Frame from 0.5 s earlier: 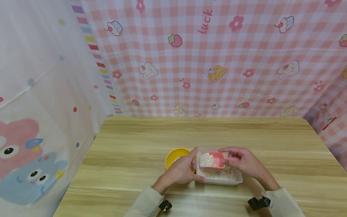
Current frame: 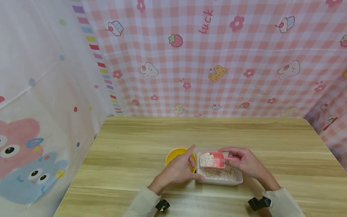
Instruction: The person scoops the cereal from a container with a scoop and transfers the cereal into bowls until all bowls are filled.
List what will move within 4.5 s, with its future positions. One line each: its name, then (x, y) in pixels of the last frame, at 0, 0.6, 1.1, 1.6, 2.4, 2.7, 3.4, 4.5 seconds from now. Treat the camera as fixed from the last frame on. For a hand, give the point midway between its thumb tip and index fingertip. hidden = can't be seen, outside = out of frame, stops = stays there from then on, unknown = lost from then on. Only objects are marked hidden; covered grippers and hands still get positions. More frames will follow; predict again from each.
pink plastic scoop: (217, 160) (217, 159) (217, 159) (217, 159) (217, 159) (217, 159) (217, 160) (207, 157)
left hand: (198, 157) (189, 151) (177, 149) (173, 150) (177, 159) (178, 159) stops
right hand: (218, 154) (218, 154) (218, 154) (218, 154) (218, 154) (218, 154) (218, 154) (208, 152)

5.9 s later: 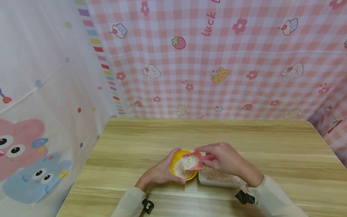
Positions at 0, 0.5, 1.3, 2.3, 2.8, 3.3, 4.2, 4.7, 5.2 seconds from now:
pink plastic scoop: (197, 160) (197, 160) (195, 160) (205, 159) (225, 160) (235, 163) (232, 165) (231, 166) (229, 165)
right hand: (196, 155) (194, 156) (192, 159) (203, 156) (222, 157) (230, 161) (227, 163) (226, 164) (224, 162)

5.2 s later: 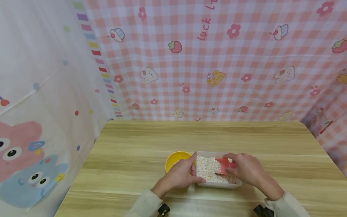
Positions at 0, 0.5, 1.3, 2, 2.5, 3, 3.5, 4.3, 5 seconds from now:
left hand: (199, 162) (199, 163) (199, 163) (199, 163) (196, 159) (183, 153) (177, 155) (176, 161) (178, 162)

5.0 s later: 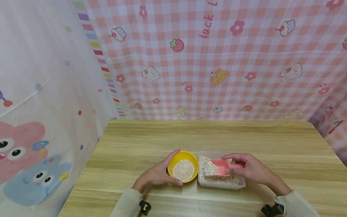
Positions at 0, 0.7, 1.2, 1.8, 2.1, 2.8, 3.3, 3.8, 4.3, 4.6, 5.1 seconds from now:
pink plastic scoop: (222, 167) (223, 165) (222, 164) (220, 154) (215, 150) (202, 151) (198, 152) (196, 154) stops
right hand: (221, 163) (221, 161) (221, 159) (220, 149) (214, 147) (200, 147) (197, 149) (195, 150) (194, 150) (192, 151) (190, 153)

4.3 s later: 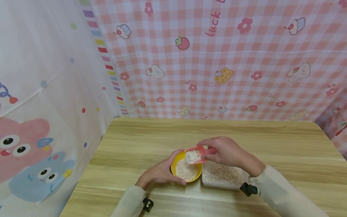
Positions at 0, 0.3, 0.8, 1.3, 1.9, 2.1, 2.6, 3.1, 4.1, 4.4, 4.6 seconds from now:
pink plastic scoop: (200, 154) (199, 155) (199, 153) (200, 153) (214, 154) (220, 156) (230, 163) (237, 169) (238, 172) stops
right hand: (198, 150) (196, 151) (194, 152) (198, 151) (213, 150) (218, 151) (227, 158) (234, 165) (234, 169) stops

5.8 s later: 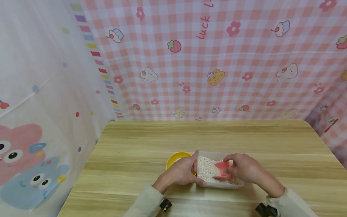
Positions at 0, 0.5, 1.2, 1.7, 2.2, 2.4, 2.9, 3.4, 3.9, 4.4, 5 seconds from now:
left hand: (200, 163) (200, 163) (200, 163) (200, 163) (200, 163) (200, 163) (199, 163) (200, 163) (200, 163) (199, 163) (190, 158)

